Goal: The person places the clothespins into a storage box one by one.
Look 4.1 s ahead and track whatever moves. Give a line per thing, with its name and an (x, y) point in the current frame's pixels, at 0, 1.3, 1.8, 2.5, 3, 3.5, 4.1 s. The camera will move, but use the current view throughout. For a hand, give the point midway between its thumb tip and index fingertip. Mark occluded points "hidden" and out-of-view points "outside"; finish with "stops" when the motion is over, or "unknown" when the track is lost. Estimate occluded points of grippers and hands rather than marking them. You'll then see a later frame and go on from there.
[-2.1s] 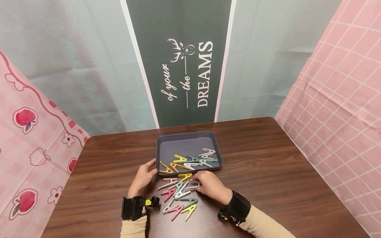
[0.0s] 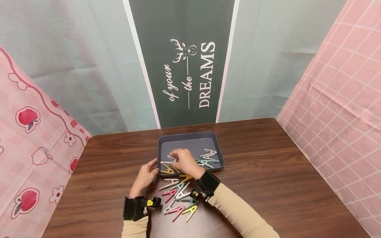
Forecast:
light gray clothespin: (173, 161) (167, 154) (168, 155) (169, 157) (170, 159) stops
right hand: (173, 162) (170, 156) (171, 157) (174, 158) (175, 160) (175, 160) (181, 162)

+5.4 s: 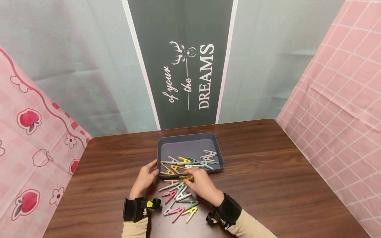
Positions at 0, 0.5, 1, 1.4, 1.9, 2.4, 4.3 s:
right hand: (187, 179) (188, 184) (187, 186) (188, 187) (193, 185) (191, 185) (190, 175)

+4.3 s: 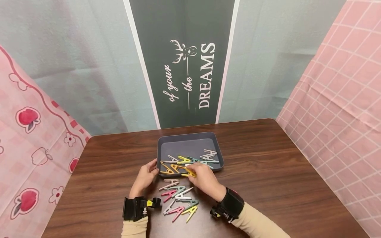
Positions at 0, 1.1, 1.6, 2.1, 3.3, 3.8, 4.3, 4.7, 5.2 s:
golden yellow clothespin: (189, 173) (193, 161) (194, 158) (195, 156) (198, 151) (198, 152) stops
right hand: (191, 174) (194, 163) (195, 160) (198, 157) (201, 152) (202, 154) (203, 153) (203, 155) (201, 162)

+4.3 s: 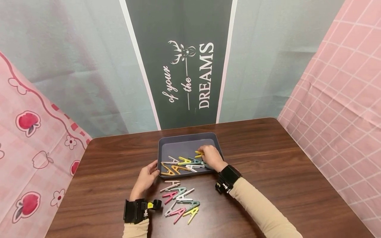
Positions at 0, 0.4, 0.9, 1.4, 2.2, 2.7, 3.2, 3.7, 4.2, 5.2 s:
right hand: (204, 154) (203, 156) (202, 163) (200, 171) (199, 186) (196, 201) (194, 208) (194, 210) (192, 211) (201, 207)

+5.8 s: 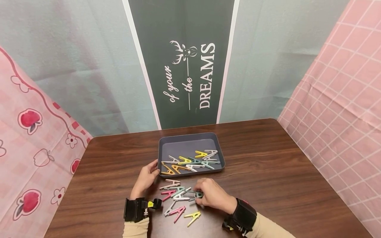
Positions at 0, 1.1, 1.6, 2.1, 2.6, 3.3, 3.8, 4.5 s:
dark teal clothespin: (196, 195) (193, 177) (191, 172) (189, 167) (188, 162) (188, 155) (189, 152) (189, 152)
right hand: (199, 199) (194, 180) (192, 175) (190, 170) (190, 165) (191, 158) (192, 155) (193, 155)

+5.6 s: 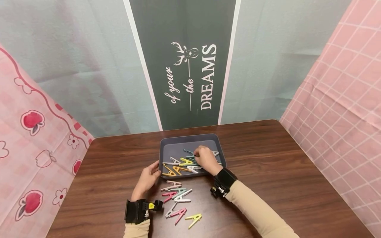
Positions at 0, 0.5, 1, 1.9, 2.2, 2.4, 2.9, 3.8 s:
right hand: (198, 158) (195, 165) (192, 176) (195, 214) (196, 218) (196, 220) (197, 224) (194, 224)

